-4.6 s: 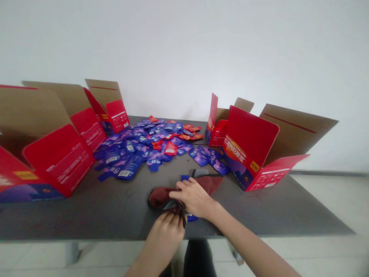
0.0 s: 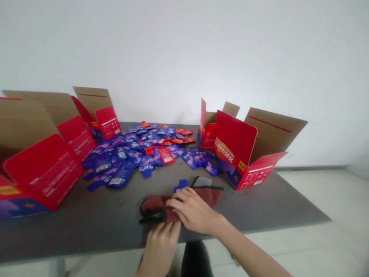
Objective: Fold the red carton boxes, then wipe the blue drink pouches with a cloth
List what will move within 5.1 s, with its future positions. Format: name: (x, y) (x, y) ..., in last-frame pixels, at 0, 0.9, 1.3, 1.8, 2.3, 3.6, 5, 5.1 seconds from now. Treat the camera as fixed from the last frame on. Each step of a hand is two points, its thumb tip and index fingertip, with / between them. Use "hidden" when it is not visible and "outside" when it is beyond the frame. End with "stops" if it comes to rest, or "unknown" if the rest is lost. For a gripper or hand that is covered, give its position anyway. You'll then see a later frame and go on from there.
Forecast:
maroon cloth with black trim: (180, 204) (186, 183) (183, 197) (182, 186) (184, 200) (185, 200) (184, 186) (185, 178)
blue drink pouch: (183, 192) (183, 205) (186, 208) (182, 209) hidden hidden (182, 209) (181, 204)
left hand: (170, 227)/(179, 226) (174, 225)/(184, 218) stops
right hand: (177, 211)/(169, 206) (175, 187)/(168, 185) (178, 192)/(172, 189) (169, 189)/(167, 190) (171, 206)/(171, 208) (172, 204)/(172, 206) (170, 190)/(165, 189) (171, 179)/(167, 179)

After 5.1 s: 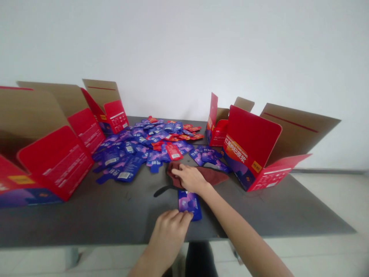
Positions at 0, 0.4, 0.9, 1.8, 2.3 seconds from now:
maroon cloth with black trim: (193, 176) (222, 156) (197, 199) (190, 191) (192, 196)
blue drink pouch: (189, 203) (185, 198) (186, 199) (187, 201) (185, 184)
left hand: (183, 220)/(191, 219) (168, 211)/(163, 203) (168, 218)/(184, 211) (167, 222)/(179, 216) (168, 223)/(181, 216)
right hand: (179, 177)/(174, 176) (231, 154)/(231, 156) (201, 189)/(196, 191) (176, 195)/(168, 192) (177, 200)/(171, 199)

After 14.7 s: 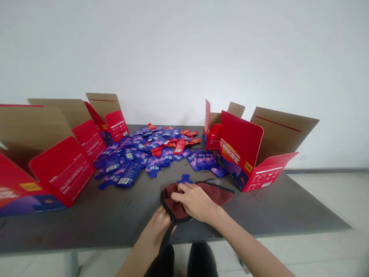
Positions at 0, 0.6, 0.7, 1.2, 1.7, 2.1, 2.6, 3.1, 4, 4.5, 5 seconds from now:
maroon cloth with black trim: (193, 198) (184, 196) (190, 194) (182, 179) (190, 173) (187, 188) (189, 193) (185, 171) (236, 164) (194, 199) (193, 197)
blue drink pouch: (186, 182) (184, 182) (184, 181) (185, 201) (184, 198) (188, 206) (184, 191) (183, 195) stops
right hand: (180, 198)/(176, 199) (174, 193)/(168, 193) (173, 201)/(169, 201) (176, 175)/(172, 174) (174, 171)/(171, 170) (173, 191)/(167, 191) (177, 193)/(172, 194) (181, 161)/(178, 161) (250, 163)/(249, 160) (176, 198)/(171, 198) (177, 198)/(171, 197)

